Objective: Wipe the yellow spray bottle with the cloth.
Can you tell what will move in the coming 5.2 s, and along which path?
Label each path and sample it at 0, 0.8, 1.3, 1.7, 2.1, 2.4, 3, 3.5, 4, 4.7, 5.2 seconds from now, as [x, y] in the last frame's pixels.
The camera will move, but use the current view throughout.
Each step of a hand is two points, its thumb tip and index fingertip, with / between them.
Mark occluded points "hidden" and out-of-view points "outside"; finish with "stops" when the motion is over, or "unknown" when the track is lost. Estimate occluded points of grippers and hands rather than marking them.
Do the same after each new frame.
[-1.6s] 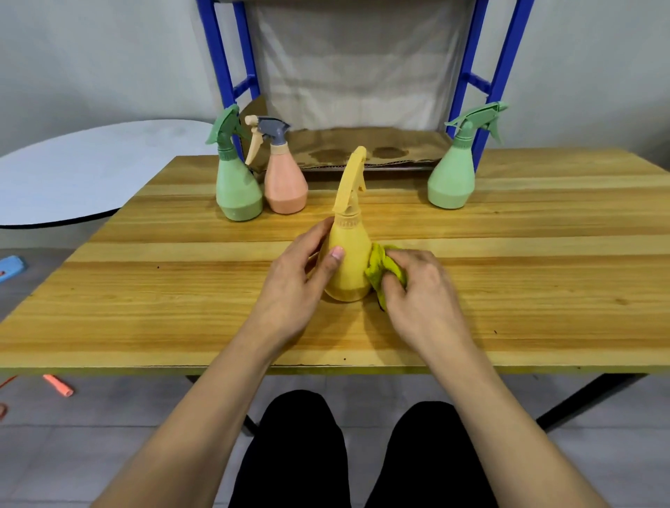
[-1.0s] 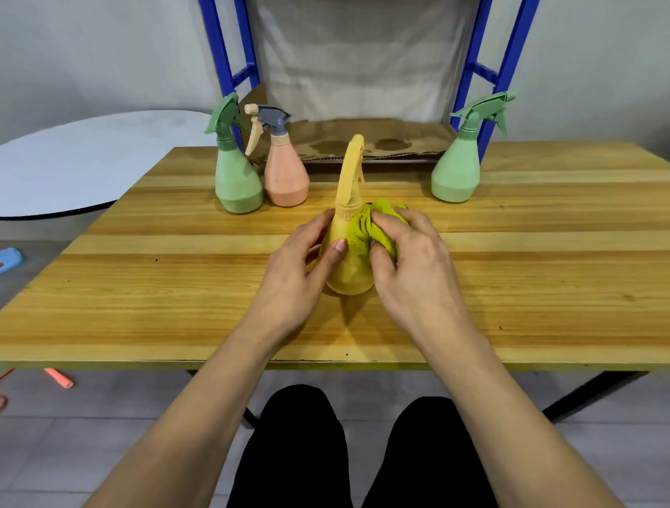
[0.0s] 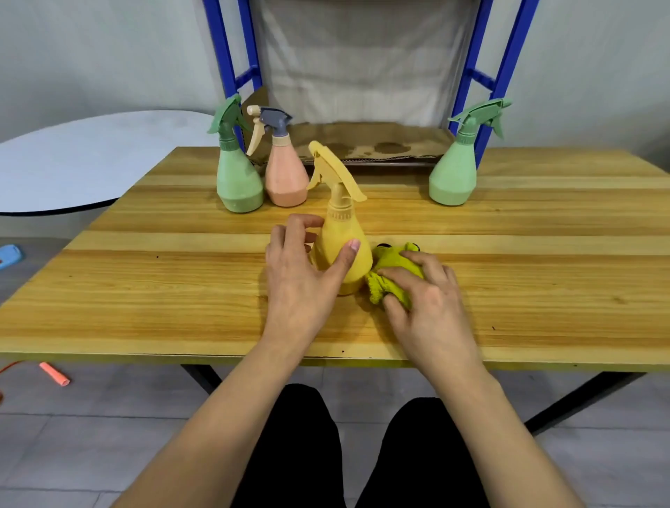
yellow-green cloth: [393, 269] [382, 257] [373, 230] [383, 258] [368, 284] [393, 256] [368, 224] [379, 248] [377, 272] [374, 254] [375, 280]
left hand: [356, 243]/[324, 224] [342, 252]/[339, 216] [339, 251]/[332, 214] [343, 249]/[326, 214] [353, 246]/[323, 221] [317, 242]/[322, 210] [334, 252]/[327, 214] [339, 250]/[326, 211] [355, 246]/[316, 218] [331, 242]/[325, 209] [337, 239]/[323, 213]
right hand: [390, 298]/[380, 272] [384, 266]/[378, 240] [370, 246]/[366, 216] [381, 276]/[382, 259] [368, 310]/[370, 297] [395, 262]/[393, 240] [356, 242]/[362, 210] [377, 263]/[376, 243] [376, 296]/[374, 274] [377, 261]/[369, 245] [380, 306]/[375, 301]

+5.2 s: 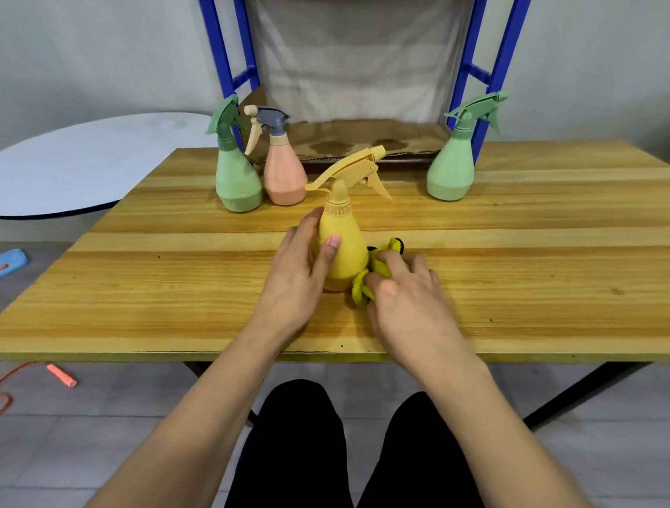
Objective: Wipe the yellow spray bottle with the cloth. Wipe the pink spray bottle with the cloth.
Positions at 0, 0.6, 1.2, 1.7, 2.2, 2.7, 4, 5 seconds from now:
yellow spray bottle: [340, 230] [337, 234] [340, 232] [343, 218] [342, 233] [344, 234] [359, 210] [395, 147]
yellow-green cloth: [374, 274] [380, 260] [382, 263] [378, 271] [397, 262] [393, 199] [447, 244] [450, 241]
left hand: [335, 235]/[321, 209] [339, 268]/[321, 233] [332, 268]/[316, 243] [365, 253]/[320, 222] [348, 259]/[327, 205] [370, 262]/[339, 216] [371, 250]/[333, 203] [310, 174]/[280, 158]
right hand: [379, 300]/[374, 295] [387, 280]/[380, 270] [382, 284]/[384, 269] [376, 301]/[374, 281] [398, 275]/[388, 254] [376, 204]/[386, 168] [448, 266]/[451, 232] [443, 267]/[448, 234]

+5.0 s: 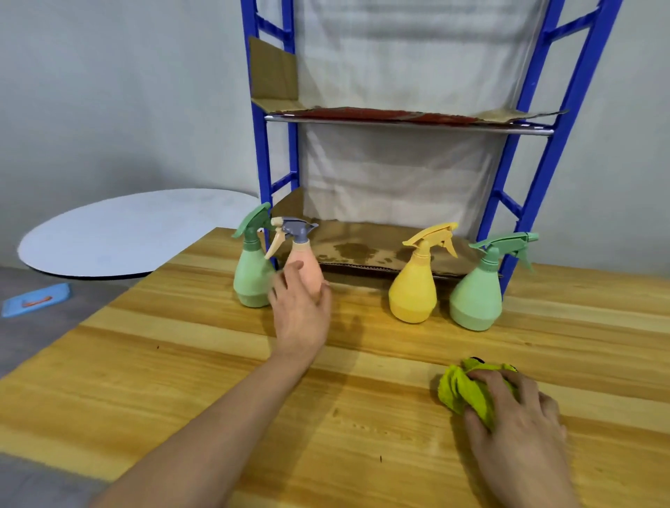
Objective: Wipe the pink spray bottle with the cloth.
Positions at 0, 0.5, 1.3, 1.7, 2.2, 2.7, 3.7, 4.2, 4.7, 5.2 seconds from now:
pink spray bottle: [303, 261] [310, 258] [352, 384] [352, 387] [342, 380] [347, 385] [362, 395] [360, 384] [365, 383] [360, 380]
yellow-green cloth: [470, 388] [468, 386] [454, 355] [452, 365] [466, 358] [403, 354] [522, 357] [323, 333] [356, 277] [416, 279]
left hand: [325, 285]/[299, 265] [322, 263]/[301, 252] [372, 399]/[358, 347] [359, 377]/[340, 348] [340, 375]/[351, 339] [352, 368]/[355, 355] [368, 390]/[366, 352] [372, 409]/[348, 349] [370, 408]/[346, 347] [368, 413]/[348, 351]
right hand: [460, 419]/[468, 379] [458, 414]/[471, 379] [452, 366]/[453, 336] [448, 368]/[449, 340] [466, 357]/[470, 324] [381, 353]/[388, 325] [478, 336]/[487, 305] [325, 344]/[313, 310] [337, 317]/[341, 276] [403, 271]/[412, 262]

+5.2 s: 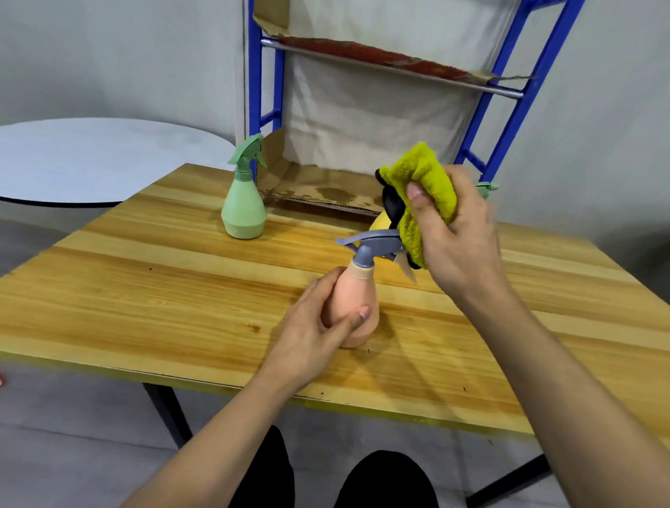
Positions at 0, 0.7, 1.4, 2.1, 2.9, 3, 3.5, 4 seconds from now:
yellow-green cloth: [421, 195] [410, 280] [434, 327] [372, 283] [376, 276] [377, 290] [390, 316] [384, 281]
left hand: [365, 310]/[344, 268] [364, 312]/[343, 267] [370, 312]/[345, 269] [344, 286]/[343, 254] [348, 283]/[341, 251] [347, 283]/[340, 250] [361, 285]/[341, 257] [344, 282]/[342, 255]
right hand: [413, 185]/[417, 182] [400, 271]/[415, 247] [425, 333]/[443, 308] [375, 292]/[376, 263] [378, 280]/[371, 258] [378, 297]/[372, 274] [394, 321]/[398, 295] [377, 288]/[382, 261]

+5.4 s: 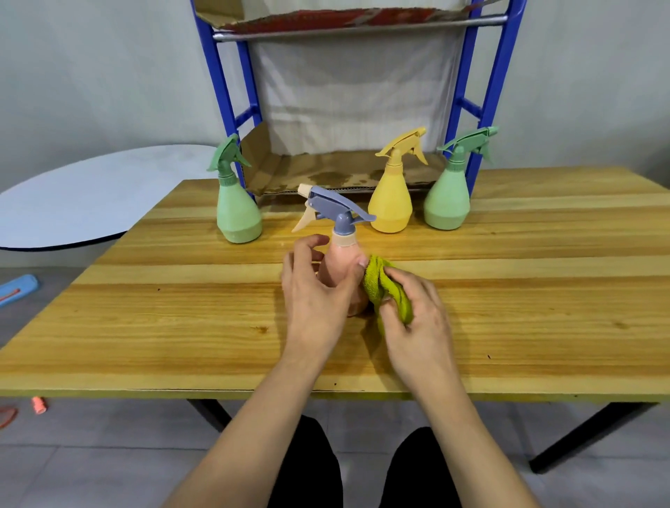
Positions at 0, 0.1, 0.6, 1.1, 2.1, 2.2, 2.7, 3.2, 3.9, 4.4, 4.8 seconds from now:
yellow-green cloth: [386, 288] [388, 288] [376, 261] [381, 280] [386, 287] [392, 280] [381, 287] [373, 264] [381, 288] stops
left hand: [362, 262]/[330, 239] [360, 259]/[332, 234] [341, 269]/[337, 244] [339, 267]/[332, 241] [330, 258]/[321, 236] [324, 260]/[326, 240] [336, 266]/[334, 247] [337, 268]/[334, 246] [341, 259]/[326, 232] stops
right hand: [387, 303]/[385, 269] [389, 300]/[386, 270] [372, 268]/[368, 240] [378, 283]/[373, 258] [389, 288]/[385, 260] [395, 279]/[390, 251] [379, 283]/[375, 255] [374, 272]/[366, 243] [385, 295]/[380, 266] [383, 297]/[374, 269] [388, 300]/[381, 278]

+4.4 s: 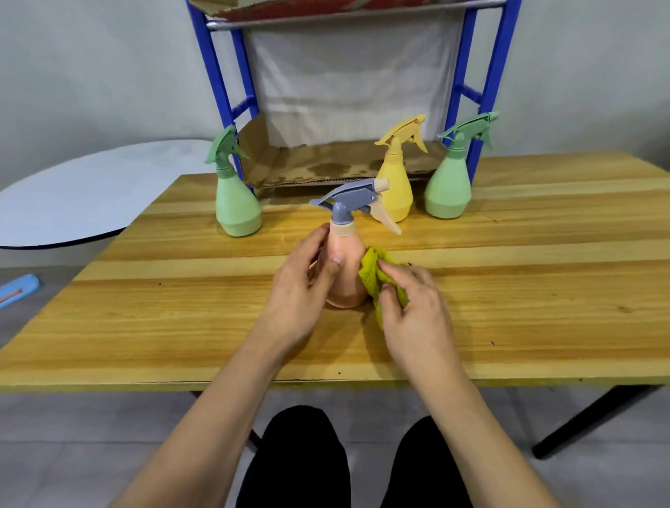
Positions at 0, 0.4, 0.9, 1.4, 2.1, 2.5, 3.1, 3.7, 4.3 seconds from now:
pink spray bottle: [343, 250] [345, 249] [338, 256] [338, 245] [342, 249] [340, 249] [343, 253] [330, 244] [340, 234]
yellow-green cloth: [380, 275] [383, 272] [379, 262] [380, 280] [386, 262] [387, 274] [387, 258] [371, 283] [359, 294]
left hand: [339, 254]/[324, 223] [343, 252]/[327, 223] [341, 284]/[331, 237] [366, 267]/[320, 243] [352, 286]/[327, 241] [340, 270]/[312, 253] [353, 279]/[329, 233] [344, 264]/[317, 226] [358, 262]/[322, 217]
right hand: [386, 285]/[376, 257] [391, 288]/[383, 266] [384, 280]/[377, 274] [387, 311]/[379, 305] [391, 293]/[387, 288] [393, 309]/[388, 301] [392, 292]/[388, 287] [381, 314]/[375, 305] [359, 331]/[355, 321]

